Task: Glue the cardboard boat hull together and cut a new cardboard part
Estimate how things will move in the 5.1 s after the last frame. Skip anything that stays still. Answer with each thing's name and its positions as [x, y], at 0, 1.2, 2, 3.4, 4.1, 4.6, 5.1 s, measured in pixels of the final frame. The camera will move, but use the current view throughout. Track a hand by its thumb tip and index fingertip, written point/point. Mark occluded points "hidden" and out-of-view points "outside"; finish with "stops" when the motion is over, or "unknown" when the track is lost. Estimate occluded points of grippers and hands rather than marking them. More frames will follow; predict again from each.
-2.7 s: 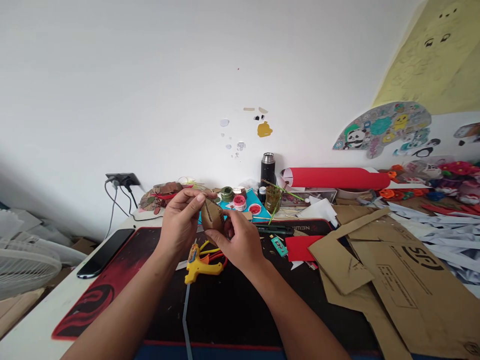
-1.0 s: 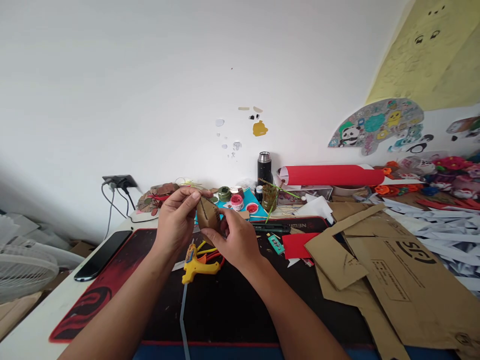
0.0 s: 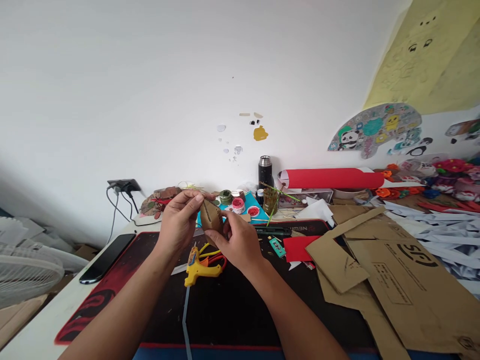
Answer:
brown cardboard boat hull: [211, 216] [211, 217] [211, 220] [218, 268] [205, 228] [192, 226] [182, 225]
left hand: [205, 194]/[202, 198] [206, 194]/[203, 198] [189, 186]/[188, 184] [204, 188]/[209, 197] [188, 180]/[191, 188] unknown
right hand: [206, 229]/[217, 217] [206, 231]/[217, 215] [207, 229]/[216, 217] [226, 221]/[212, 235] [216, 216]/[216, 238] [233, 208]/[239, 215] [232, 208]/[239, 221]

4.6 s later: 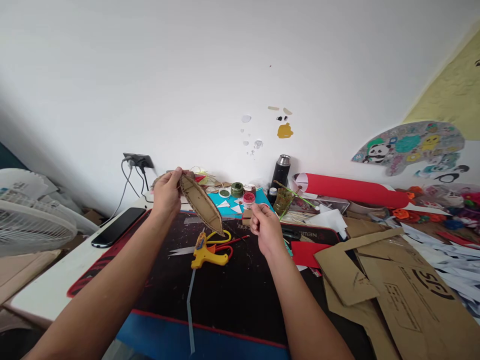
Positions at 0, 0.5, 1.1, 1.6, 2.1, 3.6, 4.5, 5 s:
brown cardboard boat hull: [206, 213] [195, 209] [205, 214] [206, 218] [202, 218] [210, 239] [223, 232] [223, 233]
right hand: [250, 202]/[253, 210] [249, 203]/[253, 216] [232, 214]/[237, 222] [232, 215]/[238, 223] [232, 214]/[238, 226] [216, 225]/[216, 223] [226, 216]/[231, 225] [227, 215]/[231, 225]

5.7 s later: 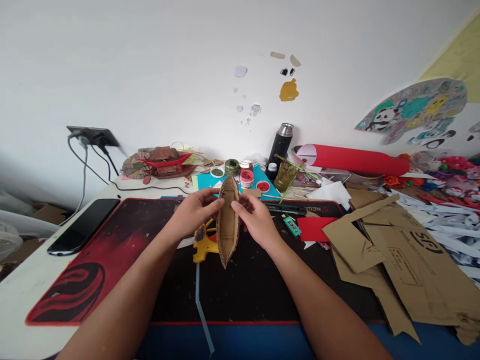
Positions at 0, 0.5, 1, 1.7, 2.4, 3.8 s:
brown cardboard boat hull: [228, 220] [227, 231] [224, 234] [225, 235] [225, 235] [186, 197]
left hand: [228, 200]/[228, 194] [228, 201]/[226, 202] [227, 199]/[218, 207] [226, 201]/[219, 208] [225, 201]/[221, 207] [176, 171]/[178, 173]
right hand: [232, 201]/[234, 202] [232, 203]/[234, 200] [230, 205]/[232, 200] [231, 205]/[228, 203] [231, 204]/[229, 203] [201, 256]/[211, 237]

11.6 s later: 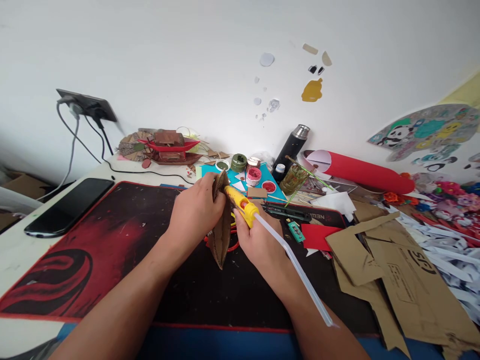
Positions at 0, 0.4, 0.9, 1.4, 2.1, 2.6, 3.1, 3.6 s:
brown cardboard boat hull: [221, 221] [221, 221] [220, 221] [212, 215] [203, 215] [217, 237] [219, 239] [220, 241]
yellow hot glue gun: [243, 204] [243, 204] [242, 205] [241, 207] [220, 240] [237, 242] stops
left hand: [218, 191]/[219, 185] [217, 191]/[219, 185] [217, 190]/[218, 182] [206, 184]/[207, 178] [205, 180]/[210, 174] [228, 194]/[225, 198] [230, 199]/[225, 205] [227, 200]/[220, 206]
right hand: [236, 210]/[242, 211] [236, 210]/[242, 211] [236, 211]/[241, 211] [233, 213]/[236, 215] [219, 246]/[218, 231] [244, 203]/[238, 203] [243, 203]/[237, 199] [241, 203]/[234, 202]

